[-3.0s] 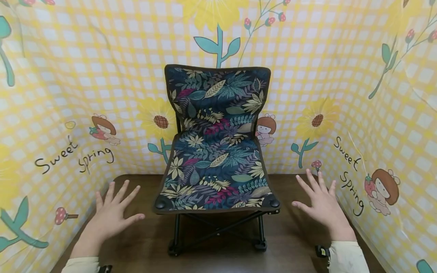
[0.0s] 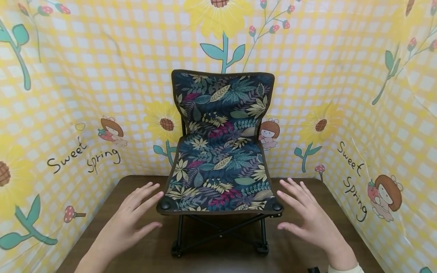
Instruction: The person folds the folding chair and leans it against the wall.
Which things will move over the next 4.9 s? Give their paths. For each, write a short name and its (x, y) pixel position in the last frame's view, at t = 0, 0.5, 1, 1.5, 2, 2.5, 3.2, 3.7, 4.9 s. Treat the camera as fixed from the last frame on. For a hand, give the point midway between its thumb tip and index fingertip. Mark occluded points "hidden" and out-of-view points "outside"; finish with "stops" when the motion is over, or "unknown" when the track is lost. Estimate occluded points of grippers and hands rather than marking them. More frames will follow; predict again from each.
left hand: (155, 209) (154, 211) (157, 212) (161, 211) (163, 211) (164, 211) stops
right hand: (271, 210) (269, 211) (265, 214) stops

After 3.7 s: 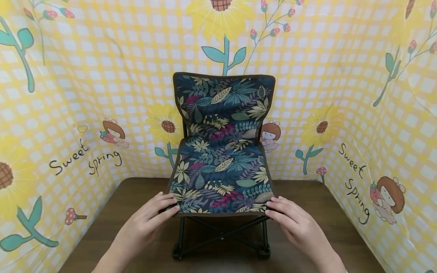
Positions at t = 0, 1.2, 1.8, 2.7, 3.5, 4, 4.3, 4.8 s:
left hand: (168, 211) (168, 212) (168, 212) (170, 207) (172, 204) stops
right hand: (263, 214) (264, 214) (263, 214) (259, 208) (259, 206) unknown

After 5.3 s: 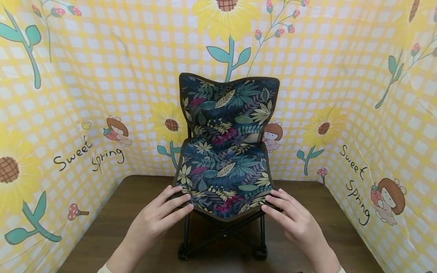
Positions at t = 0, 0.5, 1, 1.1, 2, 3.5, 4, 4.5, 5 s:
left hand: (181, 206) (182, 204) (182, 203) (182, 202) (184, 201) (189, 199) (190, 199) (193, 198) (195, 197)
right hand: (263, 206) (263, 204) (260, 203) (260, 203) (259, 199) (255, 196) (253, 195) stops

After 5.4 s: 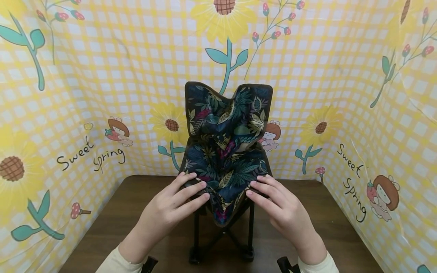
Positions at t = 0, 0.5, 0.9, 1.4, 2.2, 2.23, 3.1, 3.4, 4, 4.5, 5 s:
left hand: (195, 196) (198, 196) (200, 195) (204, 195) (205, 193) (205, 193) (207, 192) (209, 193) (212, 192) stops
right hand: (248, 192) (248, 192) (249, 190) (248, 190) (245, 190) (245, 190) (244, 190) (244, 189) (243, 189) (241, 187) (238, 185)

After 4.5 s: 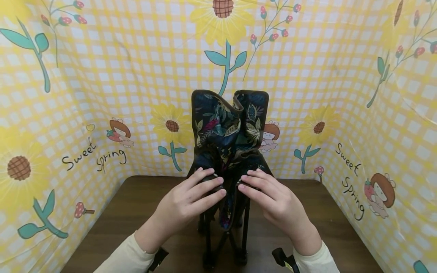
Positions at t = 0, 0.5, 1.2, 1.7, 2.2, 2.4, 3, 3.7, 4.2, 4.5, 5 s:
left hand: (211, 191) (212, 188) (214, 187) (215, 187) (216, 187) (217, 186) (217, 186) (217, 186) (215, 182) stops
right hand: (239, 186) (236, 185) (235, 183) stops

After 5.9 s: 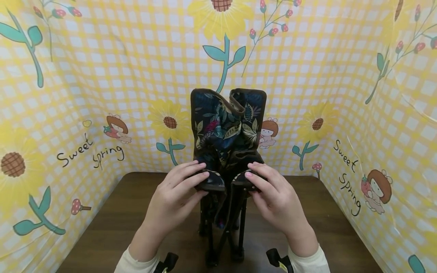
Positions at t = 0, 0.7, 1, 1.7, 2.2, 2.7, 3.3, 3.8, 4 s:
left hand: (202, 182) (190, 184) (187, 186) (184, 192) (182, 197) (183, 205) (184, 210) (187, 211) (188, 212)
right hand: (242, 180) (251, 182) (255, 182) (263, 184) (267, 188) (269, 194) (264, 200) (260, 203) (259, 204)

